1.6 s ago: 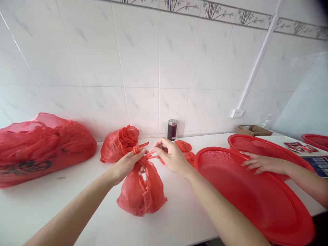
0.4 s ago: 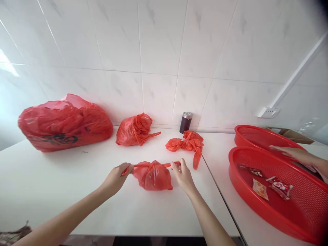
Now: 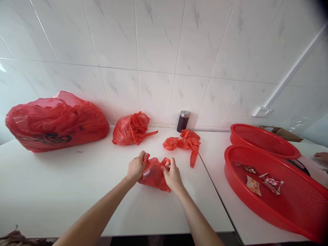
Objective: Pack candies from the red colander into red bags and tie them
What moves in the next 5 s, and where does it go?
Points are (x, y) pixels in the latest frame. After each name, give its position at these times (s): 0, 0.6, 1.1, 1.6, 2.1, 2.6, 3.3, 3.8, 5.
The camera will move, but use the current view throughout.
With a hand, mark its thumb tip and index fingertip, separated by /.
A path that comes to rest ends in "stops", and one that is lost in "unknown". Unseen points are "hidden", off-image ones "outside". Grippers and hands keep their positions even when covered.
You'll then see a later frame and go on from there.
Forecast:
red plastic bag: (154, 174) (157, 172) (156, 173) (154, 172) (113, 177) outside hidden hidden hidden
red plastic bag: (191, 144) (191, 144) (191, 144) (191, 144) (191, 144) (185, 144) (198, 157) (203, 165) (189, 178)
left hand: (146, 154)/(147, 159) (149, 159)/(145, 160) (147, 161)/(144, 159) (142, 153)/(142, 149) (114, 164)/(111, 164) (87, 156)/(82, 159) (148, 157)/(153, 157) (164, 169)/(167, 167) (151, 184)/(158, 166)
right hand: (165, 166)/(168, 165) (171, 167)/(170, 166) (171, 168)/(171, 167) (171, 168)/(174, 165) (186, 159)/(187, 157) (196, 153)/(196, 153) (219, 157)/(221, 158) (197, 165)/(192, 158) (244, 188)/(243, 182)

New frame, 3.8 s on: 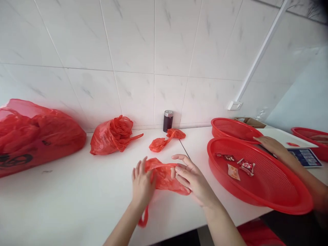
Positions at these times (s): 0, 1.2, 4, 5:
red plastic bag: (165, 177) (160, 192) (164, 194) (159, 196)
red plastic colander: (256, 174) (252, 172) (232, 174) (232, 174)
handful of wrapped candies: (240, 167) (240, 167) hidden (156, 193)
left hand: (150, 174)/(153, 171) (135, 195)/(142, 173) (142, 194)/(137, 177) (130, 216)/(134, 203)
right hand: (179, 166)/(174, 159) (225, 179)/(224, 172) unknown

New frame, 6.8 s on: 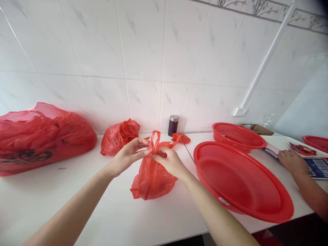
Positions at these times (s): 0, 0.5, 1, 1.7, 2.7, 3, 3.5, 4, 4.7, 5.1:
red plastic bag: (154, 176) (156, 174) (161, 171) (160, 175) (149, 173) (147, 185) (143, 187) (147, 190) (146, 180) (150, 176)
left hand: (149, 152)/(151, 145) (150, 153)/(150, 154) (148, 153)/(146, 150) (145, 151)/(149, 153) (145, 146)/(142, 145) (159, 151)/(162, 157) (152, 165)/(155, 172) (148, 163)/(153, 162) (135, 168)/(138, 171) (133, 171)/(137, 170)
right hand: (152, 156)/(156, 160) (157, 153)/(166, 161) (162, 150)/(165, 157) (166, 147)/(164, 157) (169, 136)/(166, 129) (142, 140)/(140, 135) (154, 152)/(149, 158) (151, 161)/(151, 166) (156, 170)/(157, 170) (165, 168)/(166, 167)

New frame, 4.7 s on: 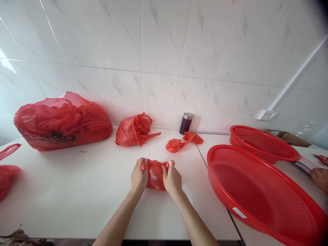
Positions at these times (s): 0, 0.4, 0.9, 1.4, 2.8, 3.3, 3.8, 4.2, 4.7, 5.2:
red plastic bag: (155, 175) (159, 171) (158, 172) (154, 173) hidden (55, 173) stops
red plastic bag: (174, 145) (174, 145) (174, 145) (174, 145) (174, 145) (173, 145) (167, 162) (166, 175) (171, 173) (168, 185)
left hand: (145, 161)/(148, 164) (143, 164)/(146, 163) (141, 165)/(144, 164) (139, 161)/(140, 157) unknown
right hand: (165, 166)/(167, 167) (174, 166)/(175, 165) (174, 166)/(176, 166) (170, 165)/(175, 165) (173, 166)/(175, 161) (174, 154)/(173, 151) (174, 182)/(165, 179) (169, 173)/(164, 173) (170, 189)/(168, 176) (196, 180)/(188, 169)

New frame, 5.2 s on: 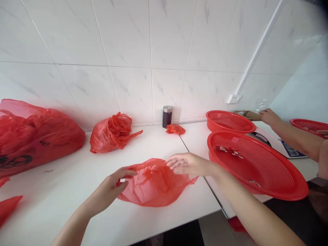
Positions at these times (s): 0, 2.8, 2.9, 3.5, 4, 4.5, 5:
red plastic bag: (154, 183) (158, 198) (158, 197) (136, 184) (123, 188) (119, 186) (132, 182)
handful of wrapped candies: (231, 152) (161, 186) (161, 186) hidden hidden hidden hidden
right hand: (177, 172)/(170, 163) (195, 180)/(191, 175) (195, 170)/(191, 169) (171, 125)/(168, 118) (119, 131)/(120, 123) (127, 164)/(128, 161) (130, 159)/(129, 163)

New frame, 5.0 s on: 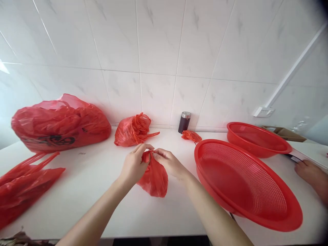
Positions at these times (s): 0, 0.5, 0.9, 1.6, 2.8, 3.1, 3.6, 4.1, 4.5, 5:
red plastic bag: (153, 176) (142, 177) (146, 180) (145, 167) (94, 164) (43, 191) (70, 171) stops
red plastic bag: (191, 137) (191, 137) (191, 137) (191, 137) (191, 137) (191, 137) (191, 137) (191, 137) (174, 145) (157, 157)
left hand: (146, 156)/(154, 151) (123, 169)/(126, 177) (137, 165)/(137, 172) (124, 161)/(125, 168) (99, 151)/(96, 151) (51, 169)/(45, 170) (129, 173)/(129, 174) (158, 167)/(160, 167) (154, 159)/(151, 154) (144, 156)/(144, 158)
right hand: (153, 154)/(151, 158) (169, 153)/(166, 159) (157, 159)/(155, 162) (169, 156)/(167, 157) (169, 156)/(169, 155) (168, 157)/(168, 156) (171, 156)/(172, 156) (190, 146)/(189, 143) (184, 141)/(183, 139) (186, 155)/(186, 151)

